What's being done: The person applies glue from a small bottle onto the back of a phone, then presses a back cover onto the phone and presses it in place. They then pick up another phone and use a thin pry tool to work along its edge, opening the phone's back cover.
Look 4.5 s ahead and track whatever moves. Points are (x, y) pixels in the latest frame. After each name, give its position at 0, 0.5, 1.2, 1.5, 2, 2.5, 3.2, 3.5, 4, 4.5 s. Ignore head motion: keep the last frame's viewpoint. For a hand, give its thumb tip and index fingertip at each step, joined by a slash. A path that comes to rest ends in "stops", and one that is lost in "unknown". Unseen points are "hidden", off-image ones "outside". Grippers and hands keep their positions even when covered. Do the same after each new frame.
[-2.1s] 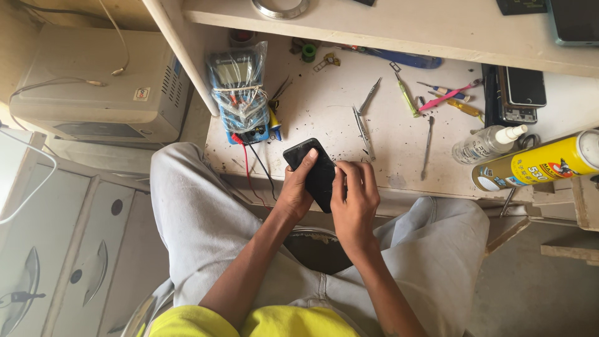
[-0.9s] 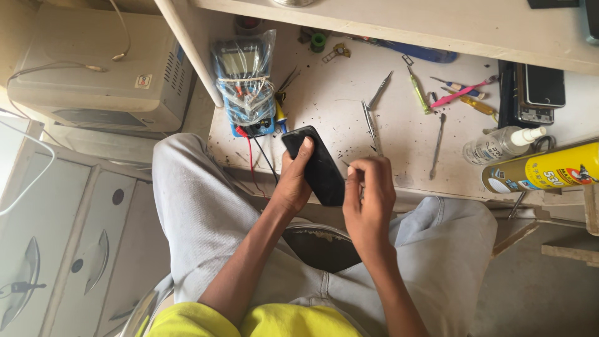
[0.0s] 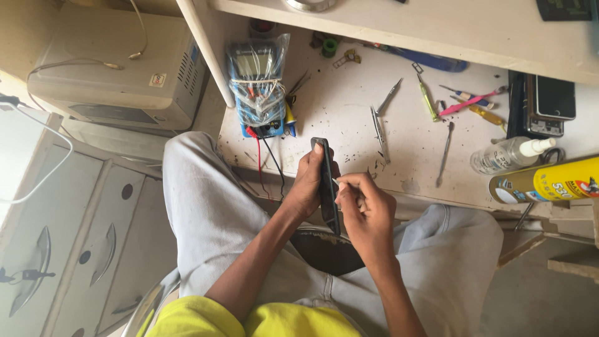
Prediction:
dark blue smartphone: (327, 185) (329, 190) (336, 189) (337, 188) (340, 186) (312, 182) (321, 176) (334, 167) (329, 170) (349, 178)
small pointed blade: (335, 182) (338, 185) (352, 163) (356, 166) hidden hidden (419, 152) stops
left hand: (317, 144)/(332, 159) (324, 149)/(336, 167) (342, 157)/(343, 170) (342, 155)/(344, 168) (344, 155)/(345, 165) (301, 137)/(328, 158) (313, 139)/(341, 133) (324, 142)/(329, 130) (311, 139)/(323, 149) (352, 169)/(348, 128)
right hand: (342, 185)/(340, 183) (348, 190)/(342, 188) (354, 172)/(355, 159) (361, 170)/(362, 161) (367, 170)/(366, 161) (420, 167)/(422, 157) (339, 199)/(335, 201) (349, 193)/(346, 197) (350, 193)/(336, 196) (337, 202)/(346, 177)

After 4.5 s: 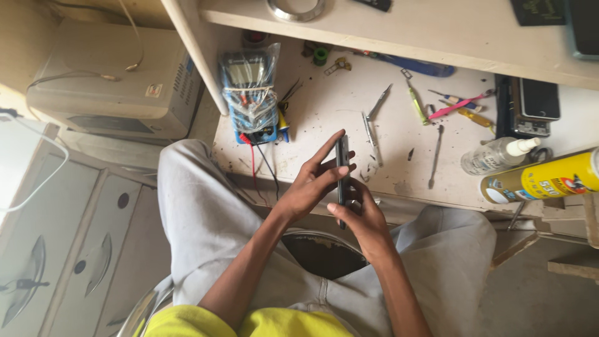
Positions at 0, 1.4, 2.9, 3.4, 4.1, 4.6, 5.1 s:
dark blue smartphone: (343, 181) (350, 177) (346, 179) (347, 180) (369, 177) (376, 181) (377, 183)
left hand: (345, 171)/(340, 132) (345, 179)/(345, 150) (329, 167)/(332, 175) (335, 176)/(339, 168) (358, 216)/(360, 183) (360, 230)/(358, 194) (362, 229)/(358, 197)
right hand: (331, 205)/(340, 180) (338, 201)/(354, 178) (328, 208)/(362, 180) (330, 206)/(359, 186) (365, 182)/(367, 186) (374, 181)/(370, 189) (374, 182)/(368, 191)

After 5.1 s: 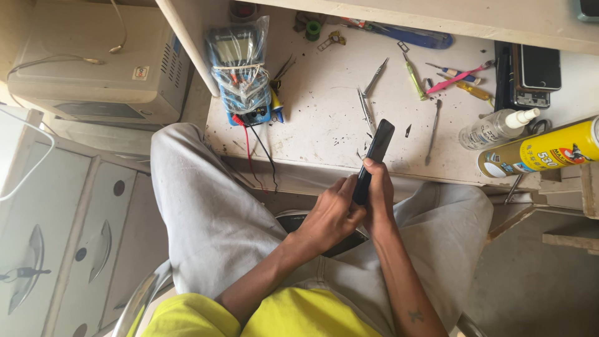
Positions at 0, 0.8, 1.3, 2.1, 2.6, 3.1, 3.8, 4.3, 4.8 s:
dark blue smartphone: (373, 162) (304, 158) (316, 163) (325, 160) (326, 159) (325, 163) (320, 163) (321, 159) (308, 150)
thin metal pry tool: (432, 132) (432, 132) (433, 132) (389, 171) (390, 172) (390, 170) (369, 188) (381, 177) (375, 181)
left hand: (360, 209)/(355, 177) (310, 148)/(316, 155) (310, 145)/(330, 161) (312, 142)/(340, 157) (314, 141)/(337, 156) (314, 152)/(317, 149) (311, 148)/(316, 161) (306, 143)/(324, 155) (293, 133)/(312, 152)
right hand: (371, 162)/(365, 170) (389, 155)/(386, 156) (427, 135)/(426, 143) (373, 172)/(374, 165) (371, 172)/(372, 166) (371, 171)/(370, 169) (347, 183)/(344, 176) (365, 175)/(364, 171) (362, 183)/(360, 180)

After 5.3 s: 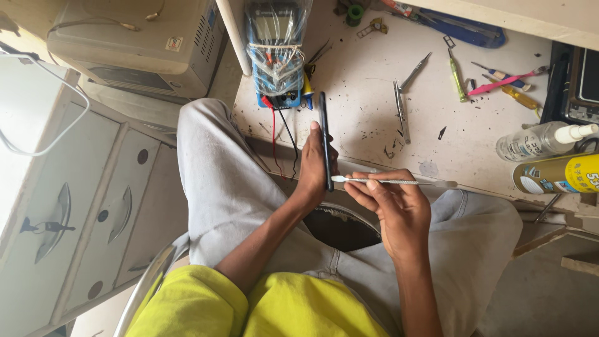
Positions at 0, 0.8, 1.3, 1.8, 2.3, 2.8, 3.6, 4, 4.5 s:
dark blue smartphone: (326, 142) (325, 135) (328, 132) (327, 134) (325, 131) (339, 129) (348, 123) stops
thin metal pry tool: (394, 182) (391, 190) (407, 190) (399, 194) (379, 204) (413, 181) (422, 170) (423, 167) (421, 164)
left hand: (311, 125)/(330, 145) (308, 118)/(323, 121) (340, 121)/(333, 128) (336, 122)/(329, 133) (334, 121)/(326, 132) (350, 122)/(335, 130) (369, 127)/(350, 122) stops
right hand: (375, 182)/(372, 178) (368, 185)/(365, 180) (383, 184)/(380, 180) (373, 189)/(369, 185) (361, 188)/(361, 178) (390, 176)/(390, 171) (399, 164)/(398, 161) stops

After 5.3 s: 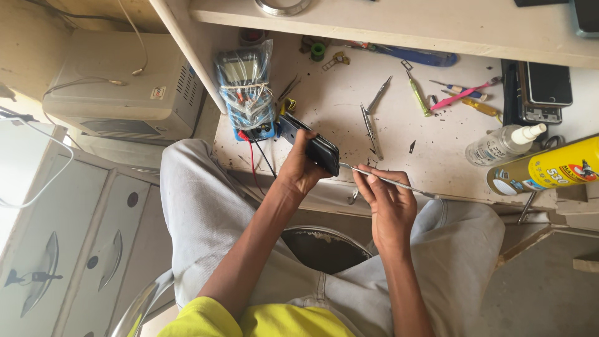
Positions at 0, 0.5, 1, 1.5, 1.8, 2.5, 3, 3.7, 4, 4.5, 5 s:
thin metal pry tool: (387, 181) (391, 177) (390, 178) (395, 179) (393, 182) (379, 194) (383, 192) (391, 185) (382, 191) (373, 193) (386, 190)
left hand: (313, 132)/(320, 138) (315, 133)/(322, 139) (317, 135)/(323, 139) (319, 136)/(323, 141) (321, 135)/(327, 141) (326, 133)/(329, 140) (335, 132)/(333, 141) (331, 136)/(330, 139) (330, 134)/(332, 138) (326, 132)/(329, 136) (327, 131)/(327, 135)
right hand: (373, 178)/(374, 175) (376, 174)/(379, 170) (376, 176)/(378, 171) (380, 176)/(384, 172) (372, 179)/(374, 175) (361, 181)/(361, 176) (364, 183)/(364, 179) (373, 181)/(373, 176) (362, 184)/(362, 181) (361, 183)/(356, 182) (370, 183)/(368, 182)

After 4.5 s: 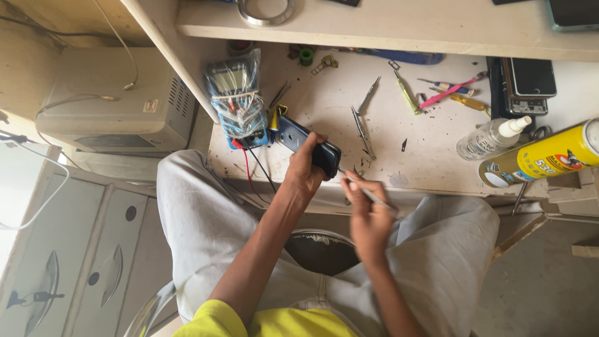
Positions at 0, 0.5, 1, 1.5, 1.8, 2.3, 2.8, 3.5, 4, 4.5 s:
dark blue smartphone: (309, 147) (308, 147) (309, 148) (308, 147) (309, 146) (309, 147) (310, 146) (312, 145) (318, 148) (323, 153)
thin metal pry tool: (369, 193) (381, 189) (373, 195) (361, 200) (372, 195) (356, 204) (376, 191) (379, 190) (373, 185) (363, 166)
left hand: (320, 135)/(323, 139) (320, 135)/(321, 138) (323, 136)/(323, 141) (321, 135)/(322, 139) (315, 131)/(321, 135) (319, 132)/(323, 135) (320, 134)/(325, 135) (320, 131)/(325, 135) (333, 141)/(333, 144) (341, 148)/(335, 152)
right hand: (356, 184)/(351, 183) (365, 184)/(363, 182) (356, 186)/(355, 186) (347, 189)/(345, 188) (357, 186)/(355, 186) (344, 189)/(344, 190) (360, 183)/(358, 184) (360, 182)/(359, 184) (365, 171)/(362, 169) (354, 174)/(352, 179)

